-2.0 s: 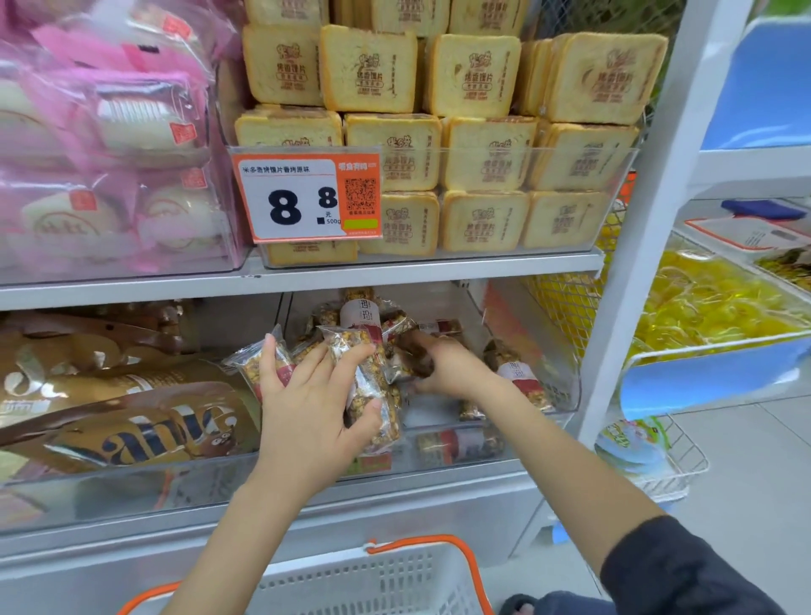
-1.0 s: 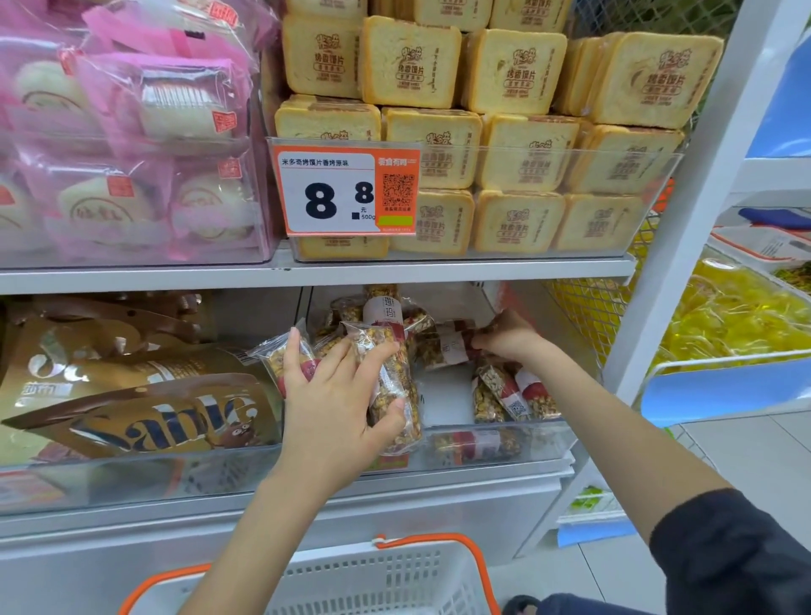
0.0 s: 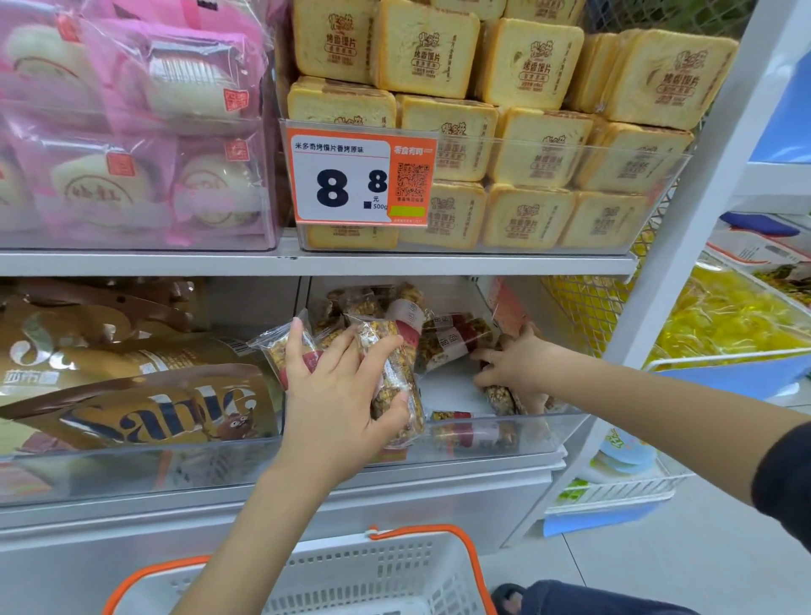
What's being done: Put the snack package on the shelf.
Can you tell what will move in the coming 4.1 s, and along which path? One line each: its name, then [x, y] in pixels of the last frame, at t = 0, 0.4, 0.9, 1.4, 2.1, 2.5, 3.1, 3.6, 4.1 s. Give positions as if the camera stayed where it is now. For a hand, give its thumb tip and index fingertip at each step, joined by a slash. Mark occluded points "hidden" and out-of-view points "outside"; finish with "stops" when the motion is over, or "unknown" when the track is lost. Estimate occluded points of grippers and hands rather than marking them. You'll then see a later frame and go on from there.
clear-wrapped nut bar with red label: [499, 396] [464, 393] [464, 393] [464, 393] [464, 393] [464, 393] [464, 400] [491, 357] [484, 375]
clear-wrapped nut bar with red label: [505, 390] [508, 392] [504, 331] [515, 354] [474, 334] stops
right hand: [540, 412]/[477, 381] [553, 407]/[480, 375] [518, 358]/[498, 304] [492, 383]/[521, 368] [490, 348]/[482, 325] [504, 401]/[519, 358] [494, 397]/[435, 381] [494, 369]/[493, 344] [500, 369]/[509, 373]

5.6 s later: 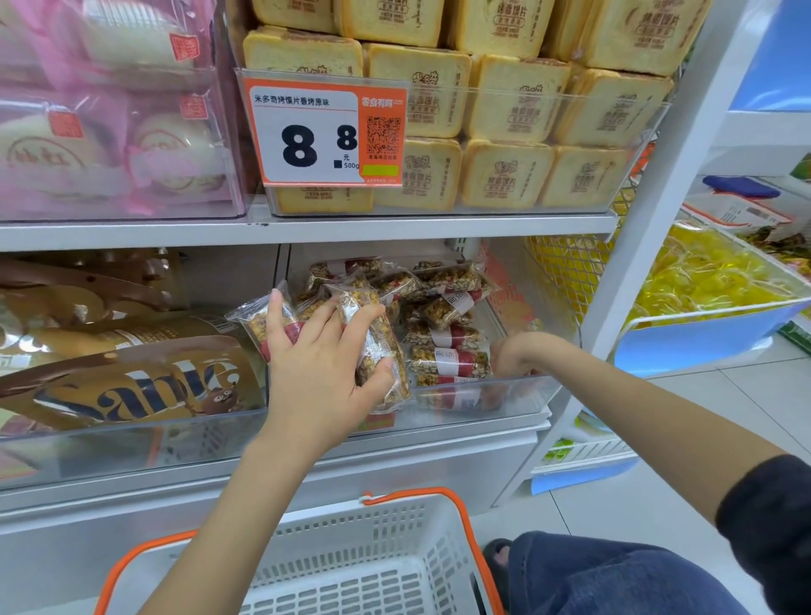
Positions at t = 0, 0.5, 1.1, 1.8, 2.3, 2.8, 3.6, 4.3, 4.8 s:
clear-wrapped nut bar with red label: [452, 306] [452, 306] [452, 306] [452, 306] [452, 306] [452, 306] [452, 306] [451, 333] [463, 322]
right hand: [481, 403]/[493, 385] [483, 343]/[468, 336] [415, 357]/[434, 297] [470, 380]/[432, 372] [452, 298]/[484, 258] [469, 333]/[470, 324] [453, 368]/[456, 347] [471, 349]/[466, 324] [478, 326]/[486, 321]

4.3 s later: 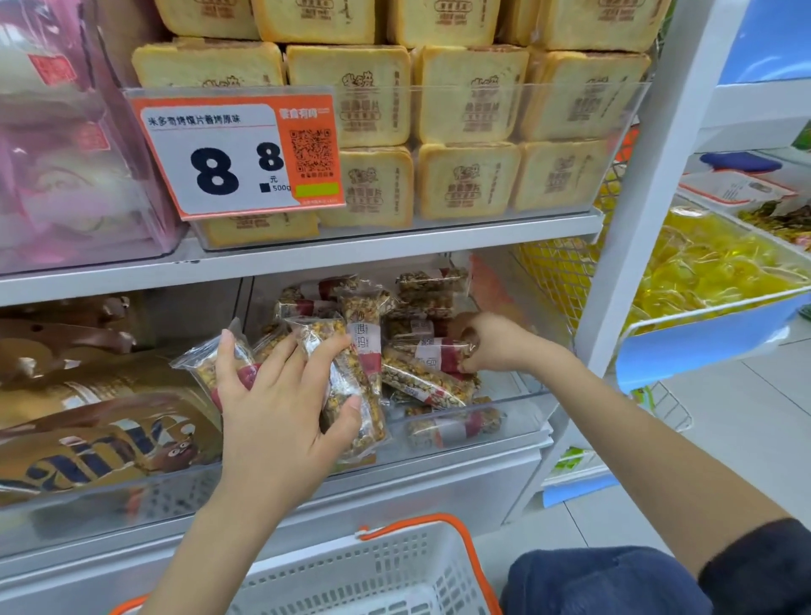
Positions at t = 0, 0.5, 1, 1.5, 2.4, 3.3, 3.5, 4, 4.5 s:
clear-wrapped nut bar with red label: [433, 354] [444, 341] [434, 354] stops
clear-wrapped nut bar with red label: [432, 285] [432, 285] [426, 287] [463, 281] [464, 310] [454, 327] [487, 345] [504, 336] [500, 369]
left hand: [348, 387]/[341, 346] [347, 392]/[341, 348] [349, 388]/[342, 349] [349, 393]/[341, 352] [348, 395]/[340, 353] [348, 401]/[341, 357] [351, 398]/[340, 357] [347, 401]/[340, 360] [348, 404]/[343, 360]
right hand: [460, 366]/[453, 339] [463, 343]/[472, 336] [461, 281]/[443, 262] [467, 294]/[490, 271] [479, 332]/[466, 309] [475, 337]/[468, 312] [527, 336]/[513, 326] [490, 345]/[501, 334] [507, 376]/[527, 375]

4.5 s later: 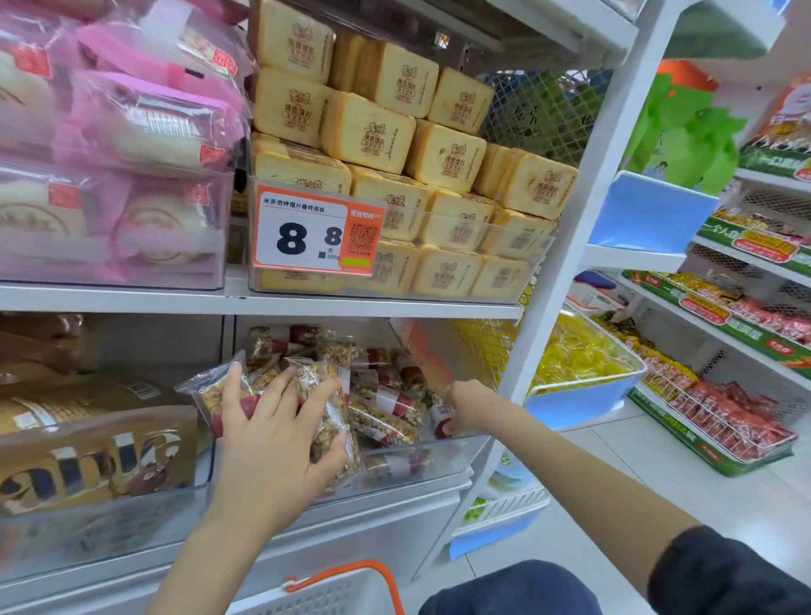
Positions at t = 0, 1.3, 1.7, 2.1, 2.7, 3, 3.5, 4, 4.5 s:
clear-wrapped nut bar with red label: [223, 393] [223, 393] [228, 390] [245, 384] [241, 388] [240, 388] [236, 386] stops
clear-wrapped nut bar with red label: [381, 424] [381, 424] [381, 424] [381, 424] [392, 394] [406, 402] [407, 419] stops
clear-wrapped nut bar with red label: [389, 401] [388, 398] [392, 379] [356, 347] stops
clear-wrapped nut bar with red label: [337, 364] [337, 364] [337, 364] [337, 364] [337, 364] [337, 364] [337, 364] [337, 364] [383, 350]
right hand: [445, 422]/[461, 421] [428, 397]/[422, 380] [410, 390]/[401, 362] [378, 349]/[363, 337] [389, 417]/[389, 387] [401, 392]/[401, 397] [387, 354]/[401, 343] [385, 336]/[395, 329] [366, 365]/[378, 375]

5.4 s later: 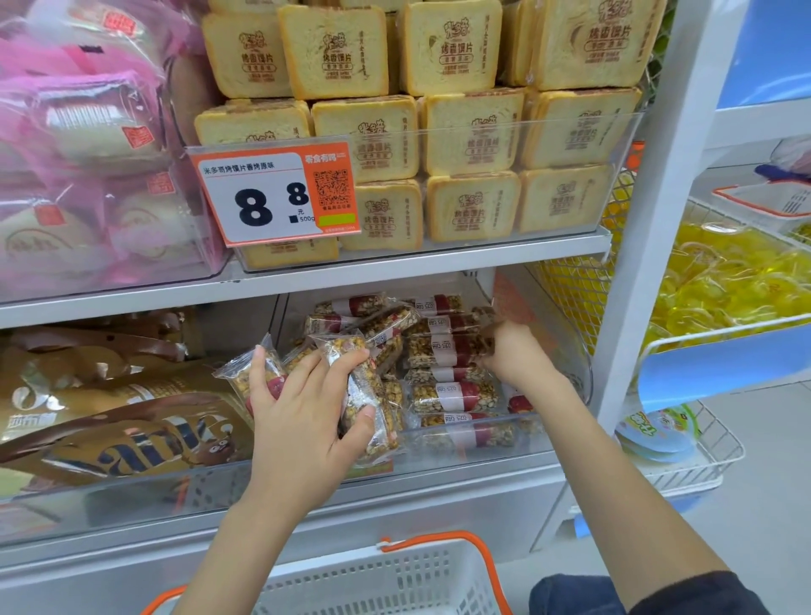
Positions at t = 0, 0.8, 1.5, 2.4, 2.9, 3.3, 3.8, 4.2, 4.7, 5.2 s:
clear-wrapped nut bar with red label: [253, 377] [256, 376] [256, 376] [267, 372] [270, 374] [270, 374] [269, 373] [264, 372] [305, 363] [319, 374]
clear-wrapped nut bar with red label: [364, 396] [364, 397] [363, 393] [368, 406] [368, 408] [371, 411] [370, 408] [351, 399] [502, 306] [493, 311]
clear-wrapped nut bar with red label: [446, 350] [431, 333] [439, 325] stops
clear-wrapped nut bar with red label: hidden hidden hidden [462, 367] [482, 335] [450, 381] [446, 381] [450, 380] stops
left hand: [363, 399]/[360, 360] [365, 403]/[361, 361] [365, 401]/[364, 361] [379, 408]/[348, 390] [375, 406]/[347, 389] [375, 407]/[348, 390] [378, 408]/[350, 390] [316, 413]/[326, 343] [321, 404]/[358, 380] [339, 406]/[313, 360]
right hand: [478, 361]/[484, 337] [448, 333]/[444, 308] [471, 359]/[497, 332] [489, 401]/[468, 353] [481, 382]/[485, 302] [481, 366]/[478, 370] [490, 405]/[490, 401] [333, 444]/[349, 372] [497, 328]/[512, 298] [516, 337]/[494, 310]

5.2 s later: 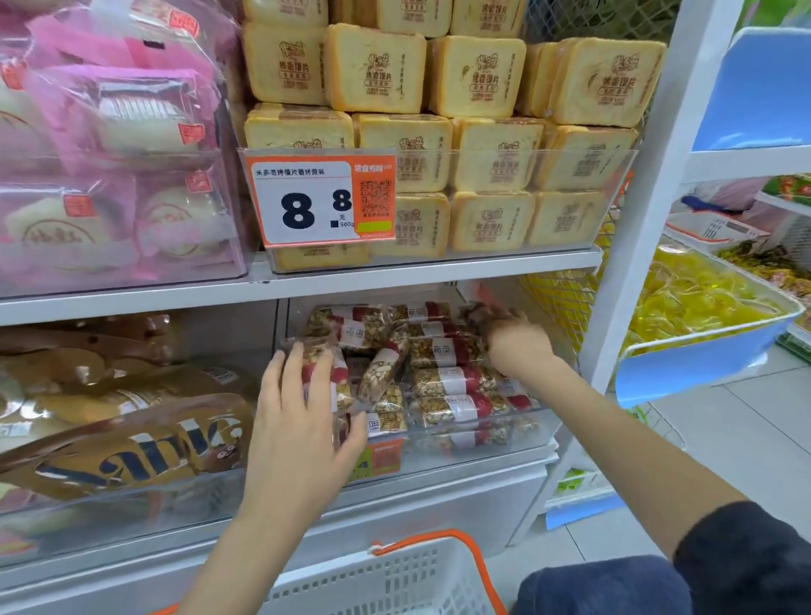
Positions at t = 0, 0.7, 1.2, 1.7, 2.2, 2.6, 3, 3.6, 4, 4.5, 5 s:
clear-wrapped nut bar with red label: [324, 377] [340, 380] [340, 380] [340, 380] [338, 351] [423, 334] [482, 333] [480, 347] [477, 345] [496, 337] [497, 340]
clear-wrapped nut bar with red label: hidden [443, 360] [530, 383] [531, 385] [536, 383] [536, 383] [536, 383] hidden hidden hidden hidden
clear-wrapped nut bar with red label: [383, 368] [383, 368] [383, 368] [383, 368] [383, 368] [381, 362] [379, 357] [362, 339] [359, 337] [352, 313] [356, 309]
left hand: [356, 408]/[323, 362] [453, 391]/[462, 342] [528, 374]/[527, 347] [528, 395]/[511, 365] [383, 398]/[349, 324] [433, 362]/[415, 321] [379, 373]/[369, 336] [359, 375]/[350, 321] [353, 348]/[354, 318] [335, 311]/[342, 300] [343, 302]/[338, 285]
right hand: [505, 342]/[484, 317] [577, 393]/[564, 362] [635, 404]/[630, 384] [594, 410]/[581, 397] [441, 373]/[429, 349] [411, 340]/[426, 300] [453, 344]/[459, 311] [444, 386]/[463, 316] [470, 364]/[471, 304] [492, 365]/[497, 297] [492, 367]/[493, 299]

